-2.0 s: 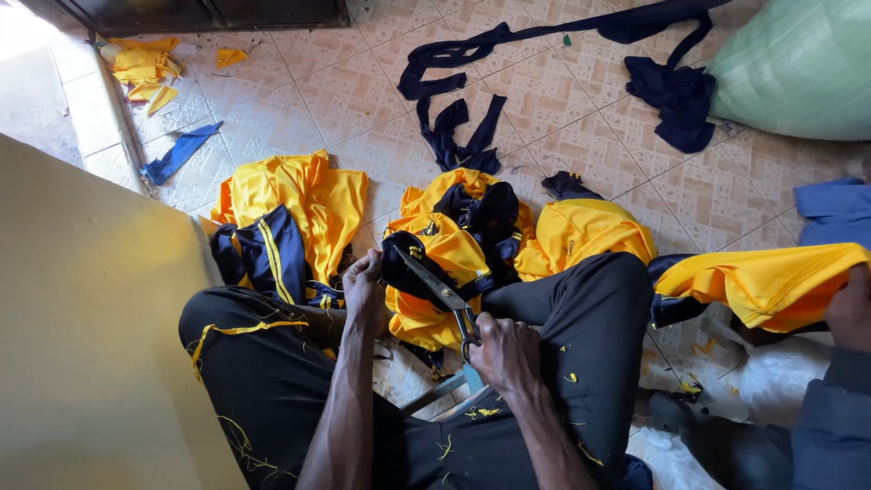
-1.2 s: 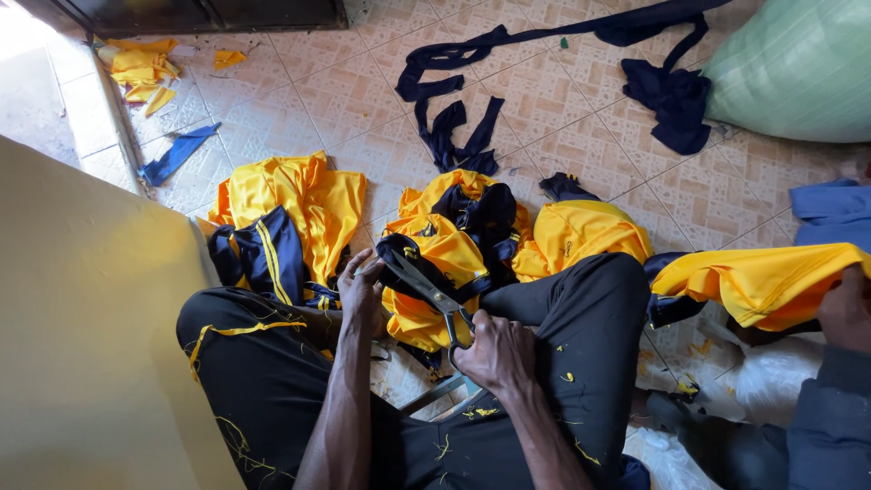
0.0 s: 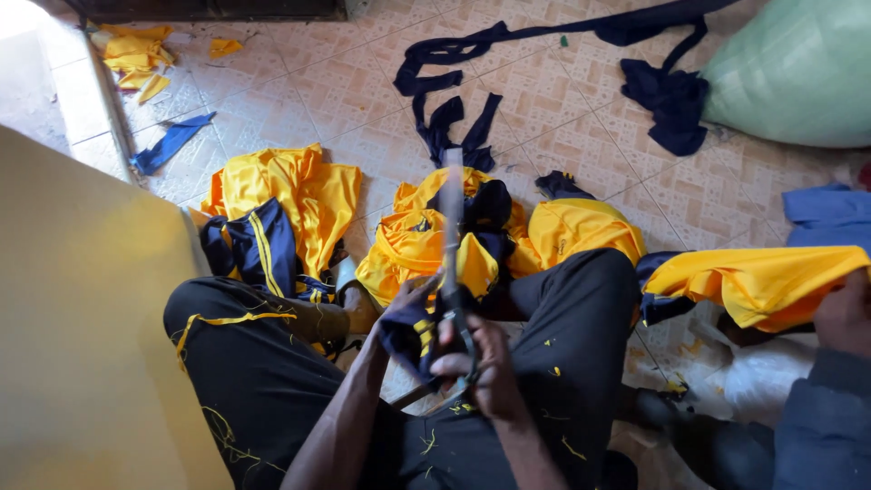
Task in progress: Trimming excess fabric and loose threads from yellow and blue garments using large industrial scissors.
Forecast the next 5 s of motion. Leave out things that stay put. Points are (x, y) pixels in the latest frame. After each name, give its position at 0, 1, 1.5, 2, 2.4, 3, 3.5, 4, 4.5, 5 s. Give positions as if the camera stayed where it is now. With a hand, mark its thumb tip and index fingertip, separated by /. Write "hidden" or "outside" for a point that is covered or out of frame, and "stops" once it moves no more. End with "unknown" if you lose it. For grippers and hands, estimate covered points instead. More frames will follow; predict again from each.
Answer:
large black-handled scissors: (452, 279) (449, 218) (454, 223) (517, 199) (557, 209) (606, 243) (475, 238) (477, 231) (454, 272) (440, 284)
yellow and navy jersey with striped cuffs: (433, 302) (417, 288) (410, 284) (468, 294) (483, 306) (479, 323) (442, 337) (387, 298) (380, 286) (396, 287)
left hand: (438, 309)/(443, 271) (407, 247)/(411, 274) (395, 257)/(393, 253) (423, 289)/(409, 297) (437, 297)/(426, 291) (406, 261)/(407, 249) (449, 311)/(442, 290) (369, 231)/(347, 210) (376, 253)/(359, 216) (369, 244)/(368, 241)
right hand: (432, 365)/(445, 344) (422, 255)/(433, 253) (448, 273)/(450, 275) (483, 262)/(485, 253) (488, 270)/(488, 259) (497, 288)/(496, 276) (480, 315)/(482, 299) (468, 278)/(474, 274) (452, 318)/(477, 324) (464, 328)/(476, 326)

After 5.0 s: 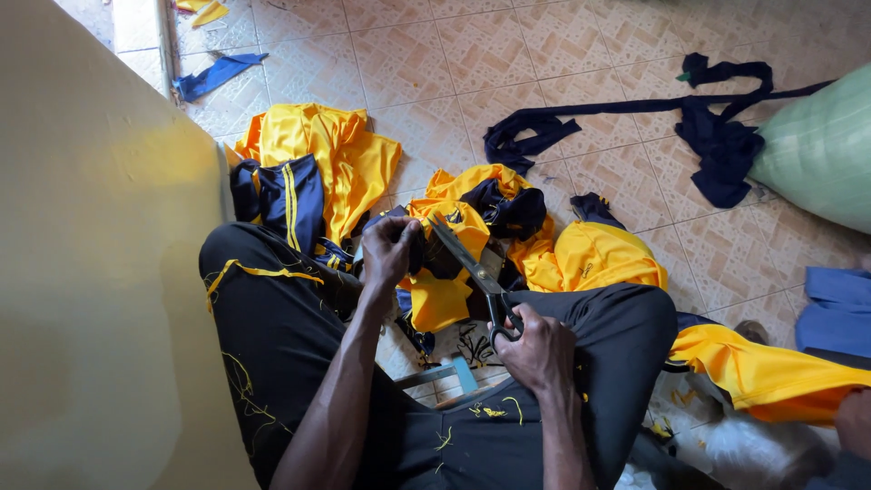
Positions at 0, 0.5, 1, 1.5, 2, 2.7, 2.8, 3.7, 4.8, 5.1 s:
large black-handled scissors: (485, 280) (480, 283) (487, 282) (492, 279) (486, 287) (480, 291) (480, 291) (483, 287) (490, 281) (501, 264)
left hand: (420, 223)/(418, 220) (410, 214)/(409, 223) (444, 248)/(441, 251) (443, 238)/(429, 229) (422, 238)/(421, 237) (431, 238)/(428, 242) (428, 237)/(425, 241) (432, 244)/(414, 222) (435, 252)/(417, 217) (444, 260)/(451, 215)
right hand: (499, 330)/(512, 330) (502, 339)/(508, 326) (499, 333)/(508, 330) (503, 323)/(513, 329) (511, 338)/(514, 339) (506, 343)/(509, 329) (508, 339)/(510, 330) (507, 342)/(508, 330) (509, 337)/(512, 328) (501, 311)/(517, 317)

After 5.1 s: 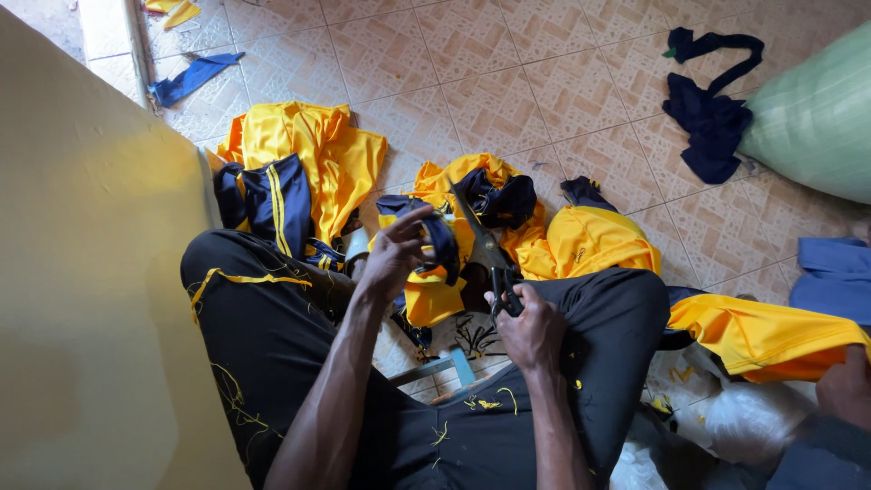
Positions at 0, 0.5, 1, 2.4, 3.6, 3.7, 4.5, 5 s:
large black-handled scissors: (487, 250) (544, 235) (561, 238) (568, 235) (592, 240) (589, 239) (661, 243) (726, 252)
yellow and navy jersey with striped cuffs: (429, 269) (470, 284) (470, 300) (477, 306) (474, 296) (472, 297) (520, 330) (523, 319)
left hand: (429, 249)/(433, 204) (486, 267)/(489, 241) (437, 229)/(445, 241) (473, 319)/(475, 292) (410, 242)/(395, 215) (422, 256)/(409, 228) (436, 267)/(425, 289) (431, 269)/(439, 252)
right hand: (489, 298)/(506, 302) (514, 289)/(527, 280) (521, 270)/(532, 276) (526, 265)/(538, 271) (543, 265)/(554, 268) (540, 265)/(551, 268) (600, 311)/(612, 302) (653, 310)/(660, 307)

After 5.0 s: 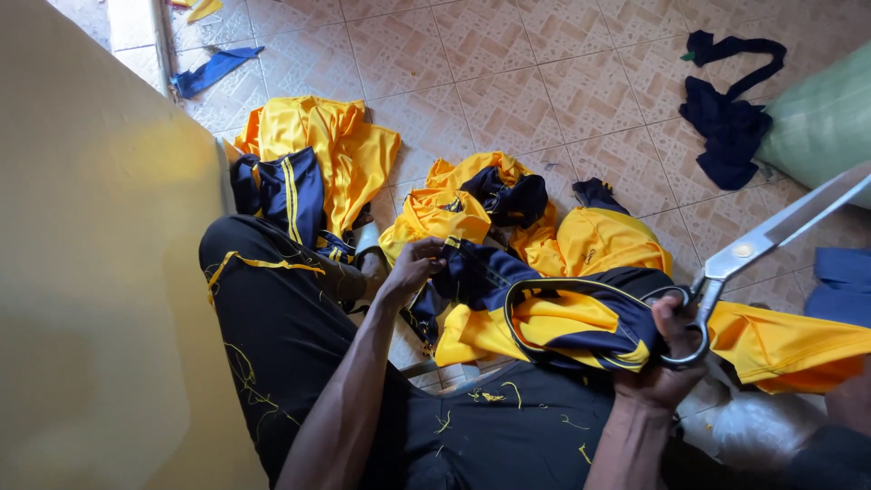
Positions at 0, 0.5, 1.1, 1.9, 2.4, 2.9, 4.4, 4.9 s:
large black-handled scissors: (739, 253) (637, 232) (634, 236) (537, 254) (553, 236) (600, 232) (568, 235) (548, 222)
yellow and navy jersey with striped cuffs: (531, 316) (495, 297) (493, 284) (477, 297) (470, 286) (487, 270) (486, 299) (481, 286)
left hand: (440, 265)/(449, 248) (453, 256)/(449, 224) (517, 336)/(510, 318) (472, 230)/(473, 245) (458, 249)/(454, 248) (459, 262)/(455, 275) (523, 291)/(520, 281) (503, 244)/(487, 271)
right hand: (662, 309)/(670, 307) (575, 282)/(587, 284) (571, 271)/(577, 277) (509, 278)/(522, 283) (512, 267)/(527, 274) (547, 263)/(558, 273) (534, 264)/(542, 269) (511, 273)/(522, 271)

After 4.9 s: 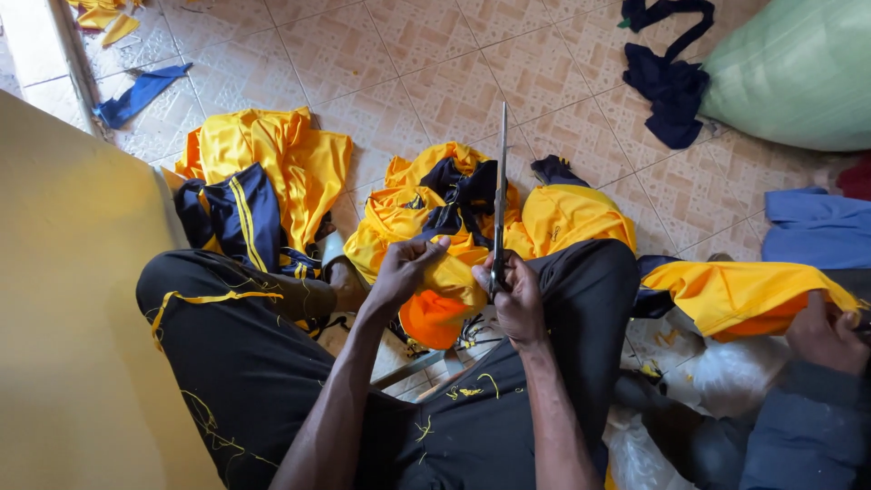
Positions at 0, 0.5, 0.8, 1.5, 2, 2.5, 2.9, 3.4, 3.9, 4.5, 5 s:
large black-handled scissors: (499, 211) (512, 214) (498, 210) (488, 213) (373, 223) (544, 158) (596, 192) (442, 223) (469, 215) (525, 202) (454, 222)
yellow and navy jersey with striped cuffs: (442, 286) (455, 289) (459, 283) (446, 293) (394, 318) (443, 286) (440, 270) (409, 246) (410, 256) (442, 295) (426, 286)
left hand: (457, 240)/(446, 269) (485, 287)/(479, 276) (451, 258)/(450, 260) (461, 271)/(451, 256) (461, 291)/(463, 305) (429, 298)/(425, 304) (362, 248)/(341, 236) (428, 282)/(415, 246) (449, 317)/(432, 248) (459, 325)/(439, 324) (443, 286)/(439, 279)
right hand: (471, 268)/(482, 264) (477, 267)/(487, 259) (480, 271)/(487, 257) (457, 271)/(477, 264) (646, 313)/(654, 300) (525, 228)/(535, 228) (563, 234)/(577, 240) (431, 285)/(450, 279) (453, 273)/(466, 267) (492, 258)/(497, 253) (449, 283)/(456, 264)

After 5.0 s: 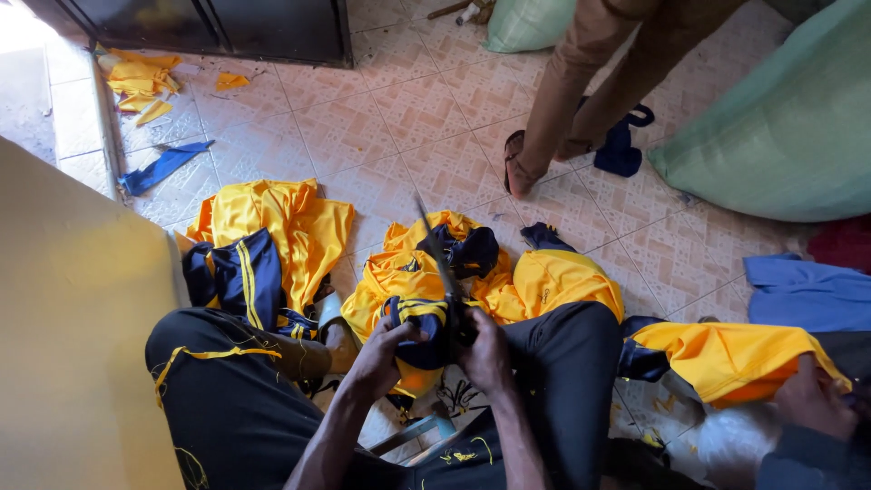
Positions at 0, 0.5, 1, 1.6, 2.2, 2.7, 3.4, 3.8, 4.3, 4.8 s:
large black-handled scissors: (446, 279) (470, 267) (448, 279) (455, 275) (490, 262) (530, 264) (505, 264) (459, 285) (437, 281) (458, 262)
yellow and navy jersey with striped cuffs: (419, 338) (424, 351) (413, 331) (410, 343) (421, 332) (419, 335) (435, 347) (419, 324) (421, 345) (421, 338)
left hand: (435, 337)/(432, 330) (423, 353)/(421, 355) (456, 360)/(438, 334) (426, 334)/(415, 327) (434, 315)/(429, 338) (401, 318)/(387, 339) (431, 376)/(419, 365) (387, 339)/(404, 309) (438, 353)/(434, 327) (390, 335)/(401, 330)
right hand: (441, 336)/(448, 318) (446, 316)/(459, 310) (431, 333)/(448, 318) (436, 327)/(455, 317) (464, 312)/(483, 311) (494, 308)/(513, 310) (466, 313)/(487, 313) (435, 337)/(457, 321) (434, 345)/(444, 331) (447, 327)/(465, 315)

